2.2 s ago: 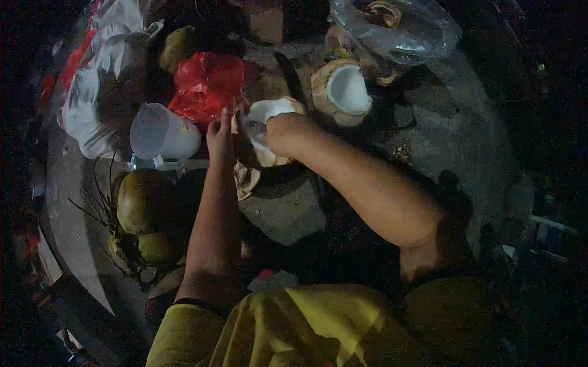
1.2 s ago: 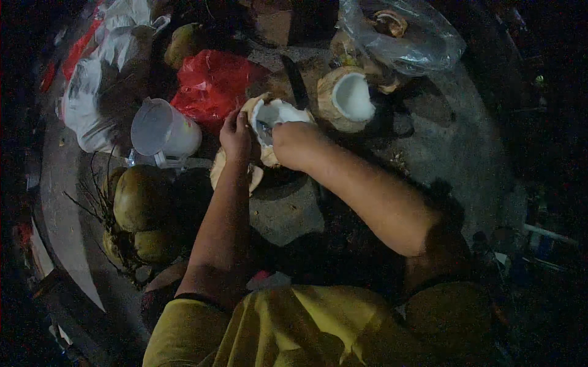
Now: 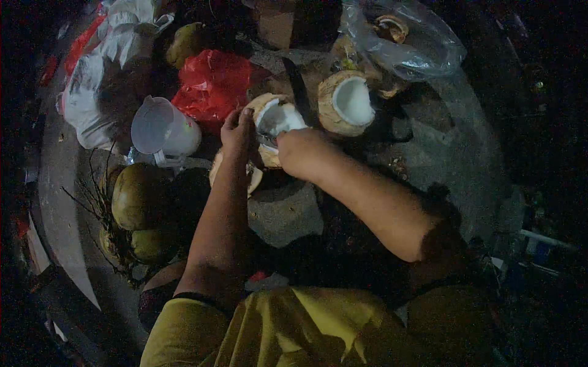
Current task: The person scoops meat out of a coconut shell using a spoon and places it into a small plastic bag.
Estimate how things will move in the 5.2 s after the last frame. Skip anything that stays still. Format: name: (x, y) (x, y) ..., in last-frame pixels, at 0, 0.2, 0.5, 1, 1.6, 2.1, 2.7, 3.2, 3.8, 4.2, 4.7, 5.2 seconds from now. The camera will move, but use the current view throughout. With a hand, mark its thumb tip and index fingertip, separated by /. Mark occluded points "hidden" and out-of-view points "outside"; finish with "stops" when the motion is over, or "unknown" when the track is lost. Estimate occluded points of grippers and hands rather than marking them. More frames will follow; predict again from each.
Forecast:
opened coconut half: (276, 127) (278, 125) (276, 124) (282, 124) (274, 130) (283, 127) (276, 127) (274, 124) (275, 126) (273, 124) (279, 118) (284, 116)
metal spoon: (268, 139) (270, 137) (270, 140) (272, 140) (277, 122) (277, 139) (272, 131) (268, 126) (268, 124) (260, 125) (271, 127) (278, 124)
left hand: (248, 110)/(247, 111) (253, 106)/(252, 107) (252, 104)/(251, 104) (258, 99)/(259, 101) (240, 116)/(241, 112) (247, 112)/(249, 111) (246, 117)/(249, 115) (244, 117)/(249, 114) (234, 106)/(250, 106) (237, 110)/(251, 109) (240, 112)/(246, 107) (244, 113)/(246, 105)
right hand: (287, 145)/(289, 143) (288, 143)/(288, 139) (290, 151)/(292, 148) (290, 149)/(291, 148) (295, 133)/(298, 134) (293, 152)/(295, 150) (274, 157)/(275, 156) (279, 144)/(280, 143) (272, 147)/(274, 148) (272, 149)/(273, 149) (272, 148)/(274, 148) (280, 154)/(280, 153)

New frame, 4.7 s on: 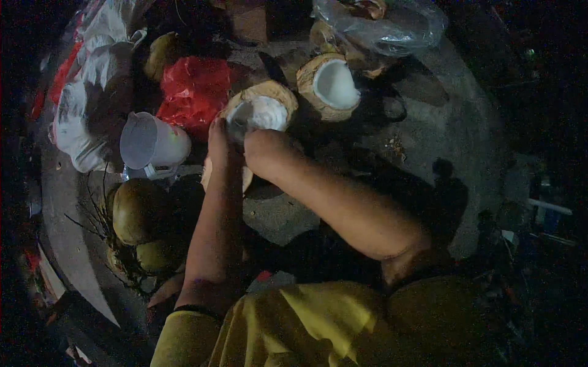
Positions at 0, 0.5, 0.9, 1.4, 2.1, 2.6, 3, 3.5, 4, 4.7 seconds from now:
metal spoon: (249, 127) (255, 122) (252, 126) (250, 131) (251, 118) (252, 109) (251, 110) (250, 112) hidden hidden
left hand: (219, 115)/(225, 109) (223, 116)/(225, 107) (224, 110)/(231, 104) (223, 109)/(229, 102) (225, 112)/(228, 104) (215, 99)/(226, 98) (223, 103)/(231, 101) (223, 104)/(231, 102) (229, 101)/(229, 99) (234, 103)/(232, 100)
right hand: (253, 148)/(256, 147) (260, 153)/(262, 151) (262, 142)/(264, 141) (262, 146)/(264, 145) (252, 143)/(256, 143) (272, 119)/(276, 121) (260, 128)/(263, 127) (261, 134)/(265, 134) (264, 132)/(268, 129) (261, 149)/(267, 145)

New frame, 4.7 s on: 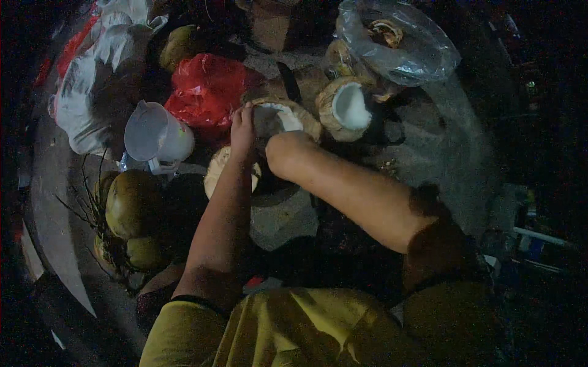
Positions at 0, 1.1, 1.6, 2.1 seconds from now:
left hand: (254, 108)/(250, 104) (234, 103)/(242, 100) (226, 111)/(247, 109) (241, 111)/(240, 111)
right hand: (278, 158)/(282, 155) (263, 151)/(265, 151) (286, 124)/(287, 124) (281, 129)/(288, 131)

